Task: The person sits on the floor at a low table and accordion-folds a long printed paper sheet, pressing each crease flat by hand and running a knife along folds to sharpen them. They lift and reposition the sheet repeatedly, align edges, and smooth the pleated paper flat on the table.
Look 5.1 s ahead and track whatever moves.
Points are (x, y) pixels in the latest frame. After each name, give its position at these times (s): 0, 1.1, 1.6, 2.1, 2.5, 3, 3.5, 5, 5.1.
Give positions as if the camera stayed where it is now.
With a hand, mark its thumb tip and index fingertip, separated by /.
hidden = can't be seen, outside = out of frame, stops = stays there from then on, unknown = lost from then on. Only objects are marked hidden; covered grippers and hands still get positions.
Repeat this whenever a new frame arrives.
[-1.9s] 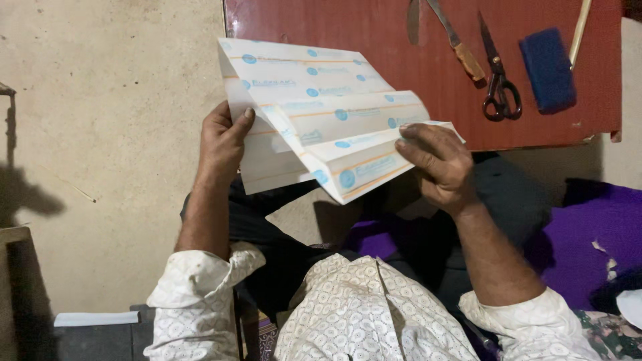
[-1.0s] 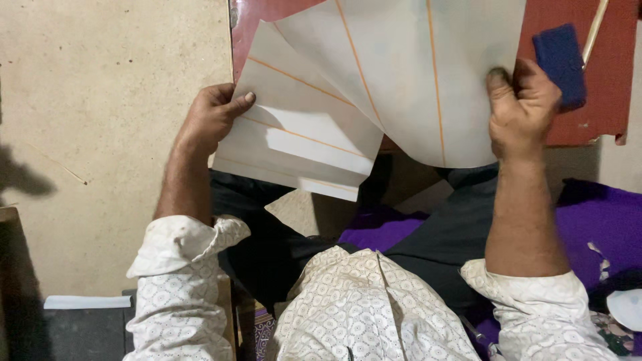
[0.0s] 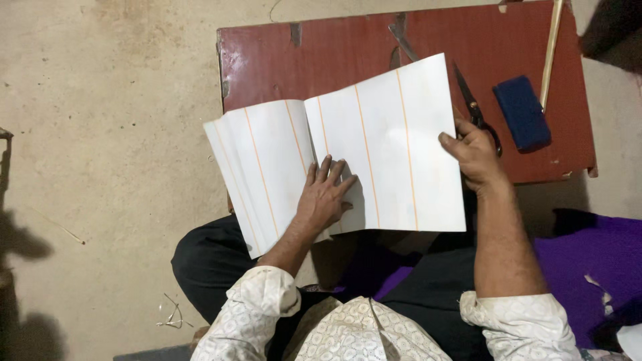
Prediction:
white printed paper sheet with orange stripes: (341, 155) (313, 158) (313, 139) (306, 142) (316, 128) (343, 130) (358, 145) (312, 141) (305, 144)
left hand: (349, 209)/(353, 177) (336, 200)/(337, 166) (339, 194)/(338, 164) (354, 158)/(349, 148) (355, 161)/(350, 154) (370, 156)/(363, 142) (356, 195)/(331, 154) (302, 208)/(281, 176) (289, 197)/(276, 178)
right hand: (440, 136)/(438, 121) (361, 164)/(375, 140) (354, 167)/(372, 140) unknown

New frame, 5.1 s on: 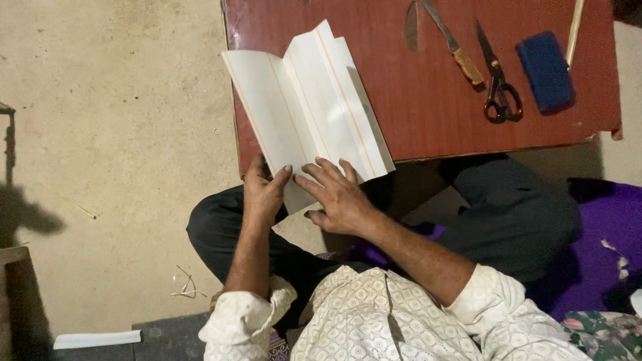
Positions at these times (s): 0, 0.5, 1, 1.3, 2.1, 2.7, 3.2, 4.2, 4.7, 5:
white printed paper sheet with orange stripes: (306, 110) (301, 118) (299, 117) (300, 113) (330, 112) (318, 107) (314, 90) (344, 71) (312, 60) (303, 55)
left hand: (290, 166)/(277, 147) (282, 173)/(274, 163) (278, 173)/(269, 161) (274, 167)/(264, 154) (289, 116)/(272, 99) (283, 129)/(267, 121) (298, 168)/(290, 170) (300, 184)/(295, 169) (300, 169)/(279, 145) (274, 156)/(271, 144)
right hand: (312, 215)/(303, 177) (343, 161)/(368, 117) (357, 148)/(357, 138) (368, 141)/(373, 137) (391, 116)/(400, 94) (384, 121)/(385, 101) (363, 138)/(388, 94) (403, 99)/(399, 91) (391, 107)/(391, 87) (376, 91)/(392, 17)

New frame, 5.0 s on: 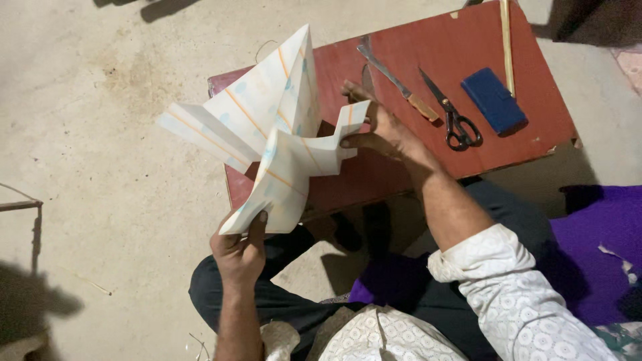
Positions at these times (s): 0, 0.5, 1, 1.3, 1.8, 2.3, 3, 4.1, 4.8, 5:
white printed paper sheet with orange stripes: (276, 130) (262, 131) (232, 141) (245, 159) (260, 158) (271, 141) (309, 138) (304, 163) (315, 155) (312, 150)
left hand: (262, 218)/(258, 208) (225, 217)/(227, 208) (183, 200)/(137, 170) (195, 202)/(151, 142) (221, 167)/(217, 111) (248, 150)/(239, 126) (287, 141)/(281, 119) (231, 174)/(218, 160) (265, 144)/(236, 120) (286, 147)/(294, 122)
right hand: (344, 147)/(346, 88) (327, 150)/(316, 88) (314, 160)/(302, 110) (313, 155)/(304, 126) (322, 146)/(316, 137) (339, 134)/(349, 110) (345, 125)/(341, 97) (363, 131)/(360, 119) (342, 111)/(342, 105) (337, 109)/(339, 96)

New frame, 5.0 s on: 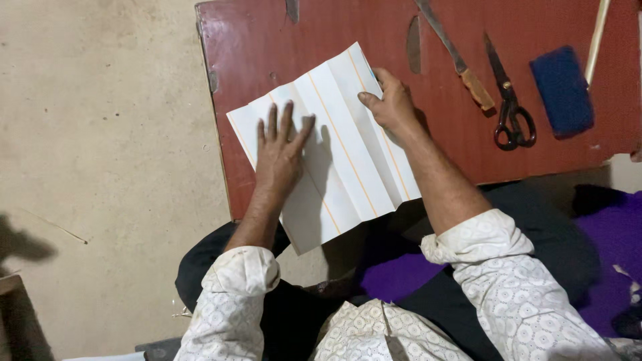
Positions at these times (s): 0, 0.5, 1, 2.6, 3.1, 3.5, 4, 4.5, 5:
white printed paper sheet with orange stripes: (323, 148) (321, 133) (332, 131) (330, 147) (325, 138) (325, 121) (321, 106) (321, 105) (315, 101)
left hand: (289, 141)/(304, 111) (341, 144)/(334, 113) (338, 143)/(333, 114) (308, 141)/(306, 116) (349, 130)/(347, 104) (353, 132)/(350, 108) (350, 131)/(350, 106) (350, 133)/(352, 103) (353, 136)/(348, 99)
right hand: (362, 95)/(366, 76) (355, 81)/(353, 49) (325, 87)/(327, 56) unknown

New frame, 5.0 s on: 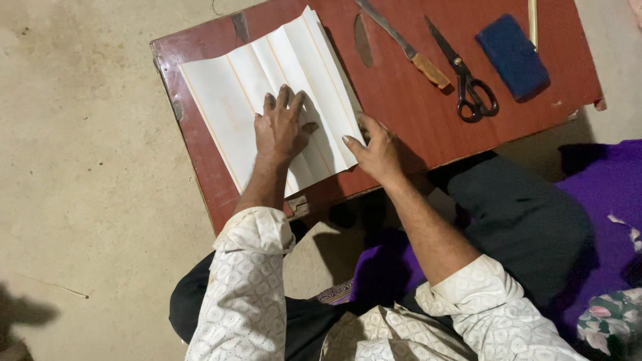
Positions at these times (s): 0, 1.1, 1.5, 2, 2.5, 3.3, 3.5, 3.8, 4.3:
white printed paper sheet with orange stripes: (269, 100) (275, 117) (254, 127) (259, 120) (243, 121) (241, 121) (243, 121) (241, 122) (244, 128)
knife with wooden handle: (406, 47) (406, 47) (406, 47) (406, 47) (406, 47) (433, 67) (438, 71) (436, 69) (391, 91)
left hand: (313, 127)/(300, 93) (324, 171)/(325, 136) (307, 130)/(276, 109) (322, 153)/(290, 113) (330, 136)/(310, 102) (327, 127)/(312, 102) (327, 127)/(312, 103) (326, 127)/(311, 103) (313, 126)/(305, 101)
right hand: (347, 138)/(359, 113) (352, 144)/(361, 129) (321, 185)/(329, 160) (337, 166)/(344, 154) (335, 165)/(339, 150) unknown

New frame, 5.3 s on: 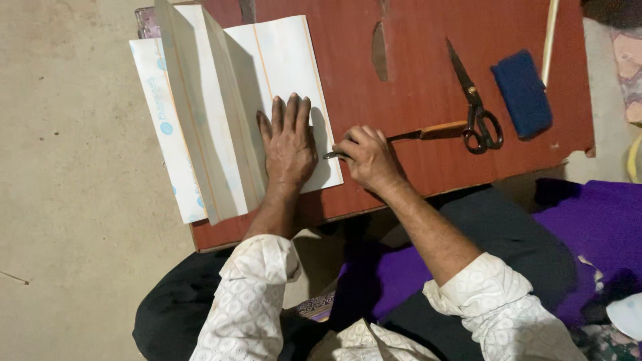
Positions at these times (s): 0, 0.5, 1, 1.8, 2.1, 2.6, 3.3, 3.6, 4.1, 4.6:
white printed paper sheet with orange stripes: (236, 115) (237, 122) (240, 114) (246, 119) (253, 135) (249, 127) (242, 126) (248, 126) (268, 137) (266, 148)
knife with wooden handle: (403, 136) (379, 30) (408, 93) stops
left hand: (307, 129)/(305, 99) (309, 144)/(312, 113) (315, 138)/(314, 113) (328, 183)/(319, 159) (242, 185)/(234, 158) (233, 177)/(189, 155) (300, 194)/(265, 170) (264, 175)/(259, 175) (237, 146)/(247, 147) (229, 208)/(151, 199)
right hand: (343, 154)/(338, 150) (313, 28)/(312, 23) (394, 16)/outside (337, 179)/(329, 159) (326, 190)/(328, 164) (328, 188)/(329, 164) (331, 186)/(331, 162) (329, 188)/(333, 150) (358, 167)/(346, 142) (350, 174)/(336, 171)

